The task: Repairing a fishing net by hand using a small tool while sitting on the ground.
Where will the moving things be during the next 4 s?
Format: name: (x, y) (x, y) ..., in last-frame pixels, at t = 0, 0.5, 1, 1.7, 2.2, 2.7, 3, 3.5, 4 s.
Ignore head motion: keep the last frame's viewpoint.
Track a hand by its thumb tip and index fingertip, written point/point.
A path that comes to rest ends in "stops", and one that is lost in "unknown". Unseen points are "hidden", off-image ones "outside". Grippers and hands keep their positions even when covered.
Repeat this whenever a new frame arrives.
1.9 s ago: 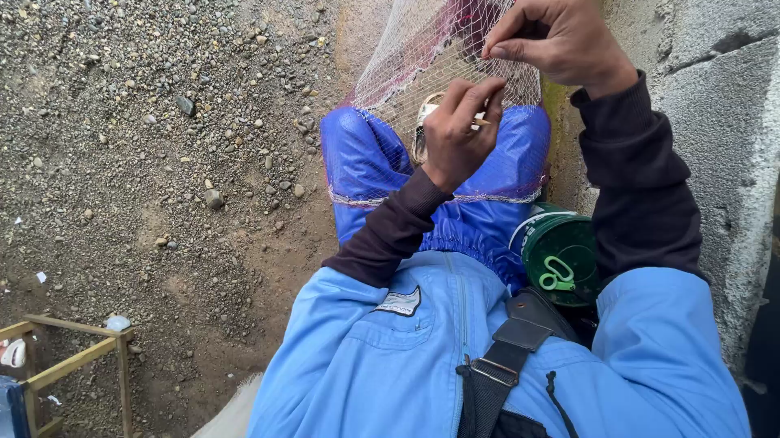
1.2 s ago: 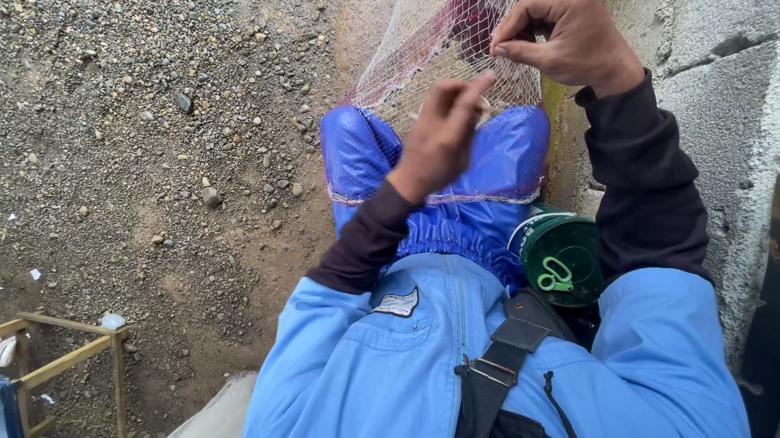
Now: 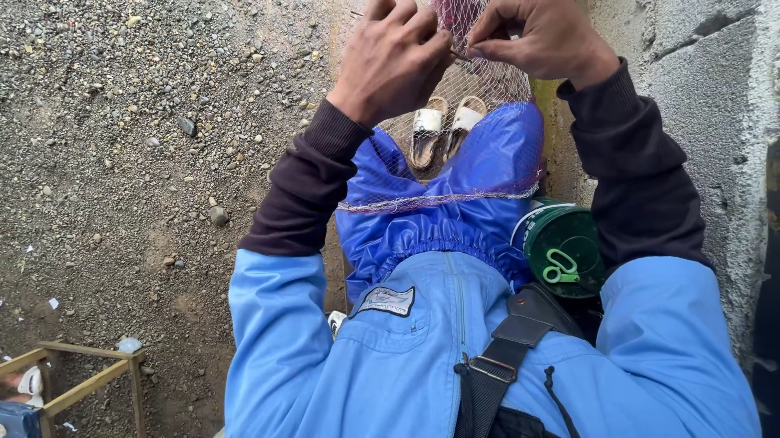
white and maroon fishing net: (463, 73) (440, 26) (438, 62) (454, 79) (424, 66) (417, 77) (412, 71) (406, 67) (411, 52)
thin wooden netting needle: (408, 36) (433, 58) hidden hidden hidden hidden hidden hidden (432, 91)
left hand: (455, 52)/(433, 49) (480, 65)/(489, 63) (453, 130)/(396, 77) unknown
right hand: (468, 54)/(471, 43) (469, 54)/(471, 42) (465, 51)/(470, 38) (493, 25)/(454, 11) (461, 55)/(463, 49) (456, 59)/(467, 60) (458, 56)/(472, 51) (461, 49)/(474, 48) (464, 51)/(471, 55)

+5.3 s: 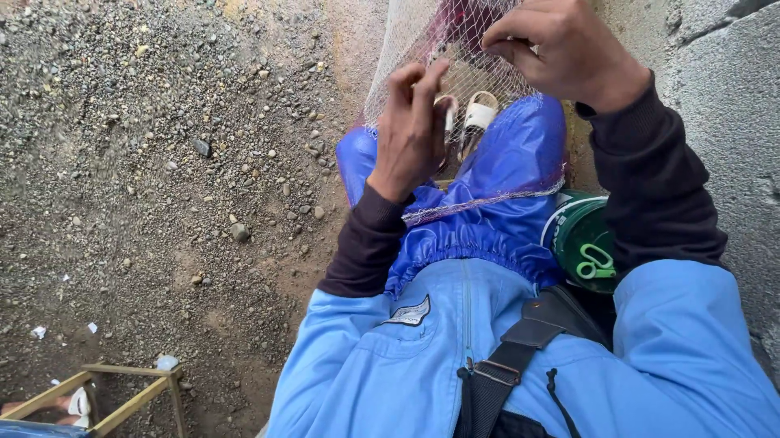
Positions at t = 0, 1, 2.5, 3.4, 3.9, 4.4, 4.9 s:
white and maroon fishing net: (457, 71) (475, 70) (441, 71) (466, 74) stops
thin wooden netting needle: hidden (427, 61) hidden (442, 68) (442, 68) (434, 61) (443, 67)
left hand: (441, 100)/(439, 65) (441, 54)/(448, 53) (570, 281)/(584, 275) (454, 66)/(455, 65) (460, 71)/(462, 67) (444, 59)/(443, 62) (454, 65)/(451, 64)

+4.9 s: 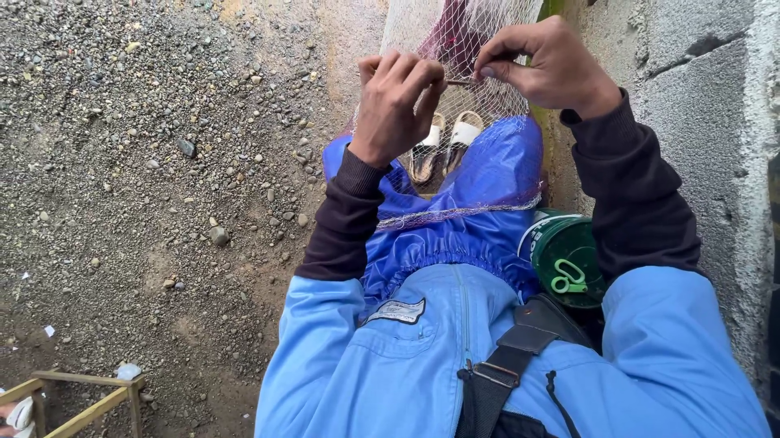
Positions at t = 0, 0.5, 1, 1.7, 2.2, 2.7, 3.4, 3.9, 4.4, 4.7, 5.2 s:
white and maroon fishing net: (456, 88) (452, 82) (444, 80) (442, 83) (437, 85) (430, 82) (433, 80) (437, 70) (446, 61) stops
thin wooden netting needle: (433, 82) (383, 81) (367, 164) (250, 162) (390, 172) (446, 230) (408, 257) (377, 243) (317, 224) (325, 225) (331, 226)
left hand: (443, 81)/(440, 79) (397, 67)/(437, 67) (408, 173)/(431, 164) (294, 150)/(326, 135) (424, 172)/(441, 164) (469, 243)/(482, 244) (435, 271)/(453, 266) (413, 252)/(428, 243) (345, 228)/(359, 217) (350, 232)/(365, 220) (358, 237)/(371, 225)
right hand: (478, 71)/(476, 68) (473, 72)/(472, 69) (476, 68)/(474, 67) (479, 66)/(476, 67) (474, 55)/(476, 55) (484, 48)/(479, 38) (472, 42)/(480, 30) (468, 30)/(478, 26) (472, 40)/(472, 30) (465, 34)/(472, 29) (476, 66)/(479, 57)

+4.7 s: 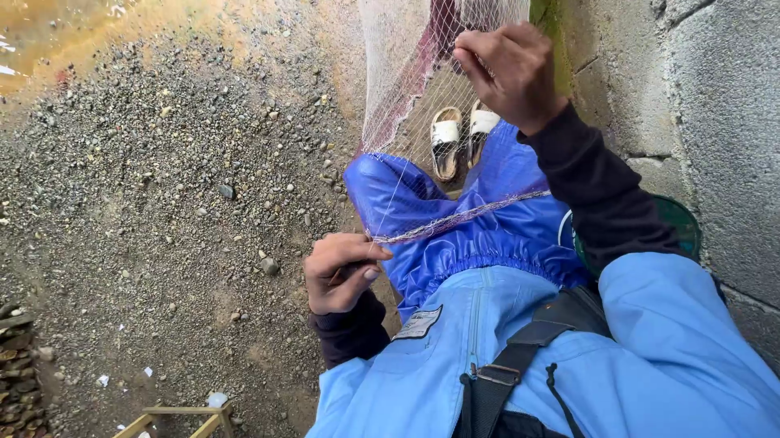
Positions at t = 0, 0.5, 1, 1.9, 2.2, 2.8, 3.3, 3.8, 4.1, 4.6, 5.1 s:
thin wooden netting needle: (351, 268) (357, 268) (360, 274) (362, 274) (363, 275) (353, 280) (352, 278) (370, 247) (395, 223) (400, 213) (398, 211)
left hand: (376, 271)/(389, 255) (384, 275)/(395, 259) (388, 281)/(400, 263) (393, 283)/(405, 264) (391, 285)/(404, 265) (384, 287)/(394, 270) (381, 285)/(392, 267) (400, 240)/(407, 227) (410, 208)/(408, 191) (410, 207)/(404, 189) (407, 208)/(402, 193)
right hand: (455, 48)/(461, 43) (473, 74)/(474, 67) (452, 66)/(446, 45) (445, 48)/(437, 43) (447, 52)/(447, 51) (454, 49)/(458, 52) (454, 45)/(455, 49) (457, 43)/(451, 43) (463, 45)/(449, 35) (455, 46)/(449, 27) (456, 42)/(453, 40)

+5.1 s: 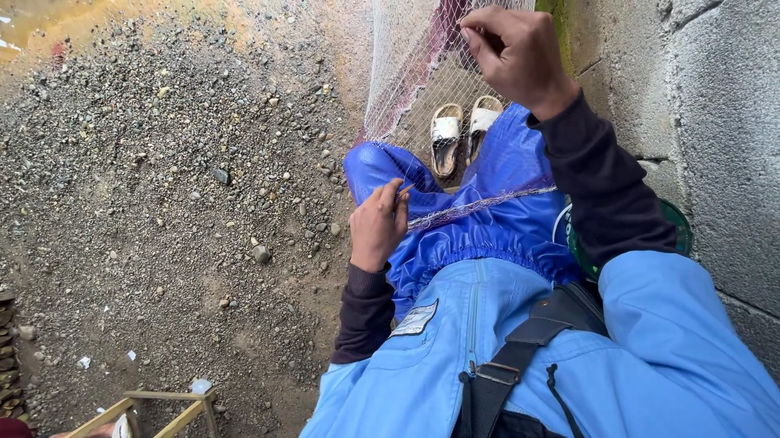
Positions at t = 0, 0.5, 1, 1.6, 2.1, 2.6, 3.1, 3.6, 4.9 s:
thin wooden netting needle: (396, 198) (390, 195) (359, 191) hidden hidden (358, 194) stops
green-handled scissors: hidden hidden (608, 263) (608, 263) (608, 263) (608, 263) (608, 263) (614, 260) (467, 205)
left hand: (405, 196)/(401, 181) (394, 193)/(395, 181) (354, 175)/(357, 162) (375, 180)/(359, 167) (378, 178)/(359, 163) (438, 208)/(443, 205) (507, 232)/(514, 231) (529, 242)/(535, 239) (484, 216)/(502, 198)
right hand: (466, 28)/(462, 25) (474, 29)/(465, 19) (470, 27)/(461, 19) (468, 24)/(458, 16) (480, 19)/(465, 18) (546, 53)/(543, 66) (619, 259)/(634, 227) (626, 264)/(634, 253) (473, 201)/(468, 196)

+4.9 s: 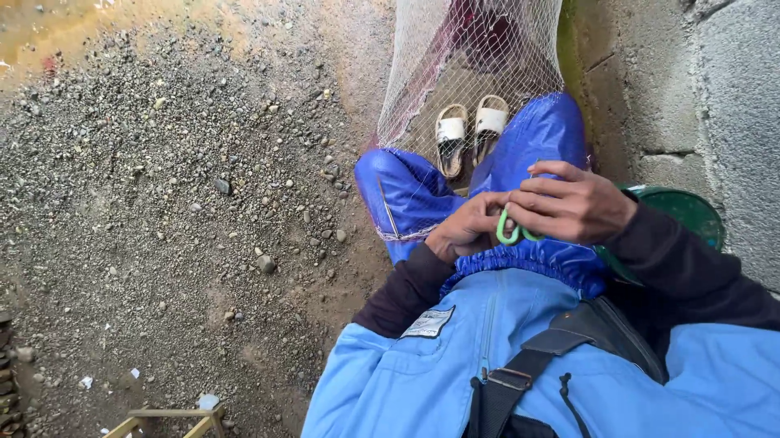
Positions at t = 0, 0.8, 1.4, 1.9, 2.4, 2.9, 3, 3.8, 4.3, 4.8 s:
white and maroon fishing net: (469, 78) (458, 80) (460, 78) (462, 76) (464, 74) (463, 76) (463, 76) (459, 75) (455, 75) (455, 69)
green-handled scissors: (517, 220) (481, 128) (492, 106) (495, 116) (501, 127) (451, 135) (453, 136) (458, 121) (455, 100) (464, 95)
left hand: (515, 226)/(532, 206) (495, 146)/(503, 127) (501, 124)/(513, 108) (502, 134)/(515, 116) (505, 144)/(517, 125) (457, 151)/(462, 125) (458, 152)/(464, 127) (457, 138)/(466, 113) (443, 124)/(447, 90) (448, 116)/(453, 84)
right hand: (516, 214)/(509, 208) (490, 40)/(492, 24) (502, 39)/(506, 46) (507, 46)/(512, 52) (510, 50)/(511, 49) (501, 47)/(493, 17) (503, 43)/(496, 19) (485, 37)/(482, 21) (486, 45)/(486, 47) (496, 60)/(497, 59)

